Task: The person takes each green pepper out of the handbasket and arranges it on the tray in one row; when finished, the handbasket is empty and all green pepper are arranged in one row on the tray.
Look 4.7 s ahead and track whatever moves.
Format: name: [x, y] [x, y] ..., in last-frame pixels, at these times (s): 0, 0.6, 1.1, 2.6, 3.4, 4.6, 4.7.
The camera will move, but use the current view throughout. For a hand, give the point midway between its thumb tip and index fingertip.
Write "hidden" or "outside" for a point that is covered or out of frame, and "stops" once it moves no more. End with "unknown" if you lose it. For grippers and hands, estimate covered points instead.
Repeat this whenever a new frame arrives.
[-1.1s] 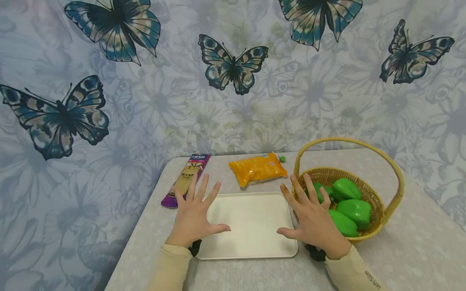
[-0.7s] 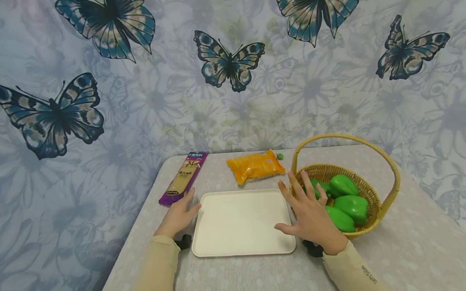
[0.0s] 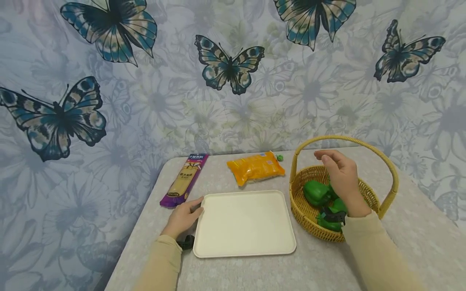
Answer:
dark green bell pepper: [316, 192] [316, 192] [313, 194] [306, 189] stops
right hand: [315, 155] [316, 165] [306, 182] [299, 180] [298, 178] [296, 184] [297, 184]

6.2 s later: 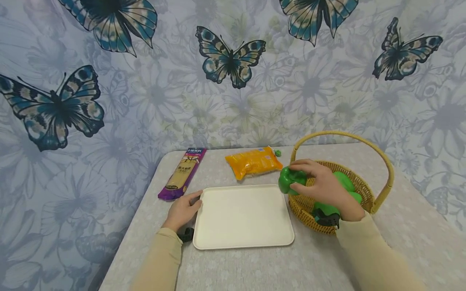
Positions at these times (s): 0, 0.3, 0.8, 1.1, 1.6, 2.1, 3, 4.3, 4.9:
dark green bell pepper: [291, 181] [264, 194] [225, 196] [216, 196] stops
bright green bell pepper: [344, 181] [344, 181] [344, 181] [344, 181] [344, 181] [344, 181] [344, 181] [326, 184] [317, 182]
right hand: [283, 177] [255, 190] [217, 193] [206, 191] [204, 190] [203, 190] [285, 161] [310, 177] [305, 169]

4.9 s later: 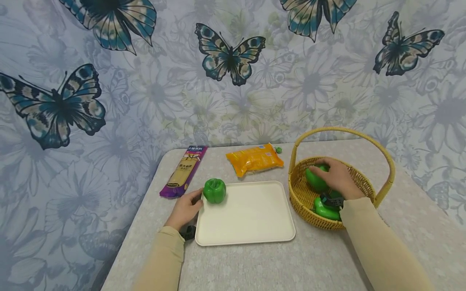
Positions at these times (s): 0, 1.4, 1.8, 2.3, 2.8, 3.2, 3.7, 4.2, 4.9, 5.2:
bright green bell pepper: [317, 178] [312, 176] [312, 176] [312, 176] [312, 174] [312, 171] [304, 170] [262, 188] [237, 189] [237, 187]
right hand: [306, 166] [302, 169] [302, 169] [301, 168] [301, 167] [301, 164] [292, 167] [250, 185] [225, 186] [225, 182]

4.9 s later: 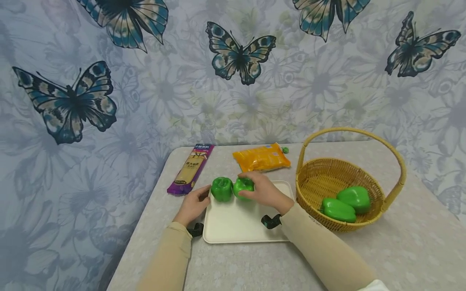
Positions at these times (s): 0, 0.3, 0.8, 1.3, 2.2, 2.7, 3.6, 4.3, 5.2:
right hand: [233, 185] [233, 181] [231, 182] [231, 181] [304, 162] [321, 168] [336, 165] [339, 171] [328, 177]

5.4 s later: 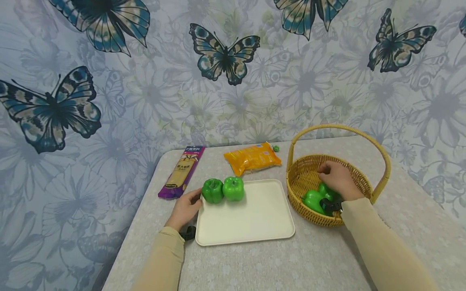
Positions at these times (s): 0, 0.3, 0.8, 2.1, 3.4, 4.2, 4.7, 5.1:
bright green bell pepper: [328, 189] [324, 187] [322, 184] [319, 181] [313, 178] [312, 177] [312, 177] [314, 172]
right hand: [312, 173] [311, 171] [307, 171] [308, 169] [302, 169] [301, 170] [302, 168] [303, 162]

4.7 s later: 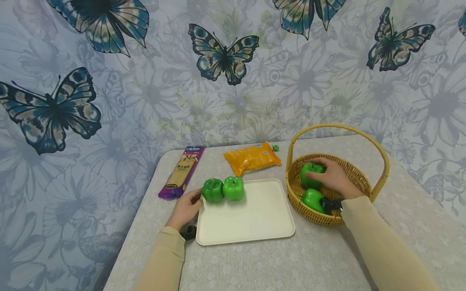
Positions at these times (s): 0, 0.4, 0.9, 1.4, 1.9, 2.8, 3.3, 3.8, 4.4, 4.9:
bright green bell pepper: [312, 176] [313, 171] [312, 169] [307, 169] [281, 179] [254, 187] stops
right hand: [302, 167] [303, 161] [303, 160] [297, 159] [272, 170] [244, 182] [242, 182] [242, 183] [244, 181] [257, 175]

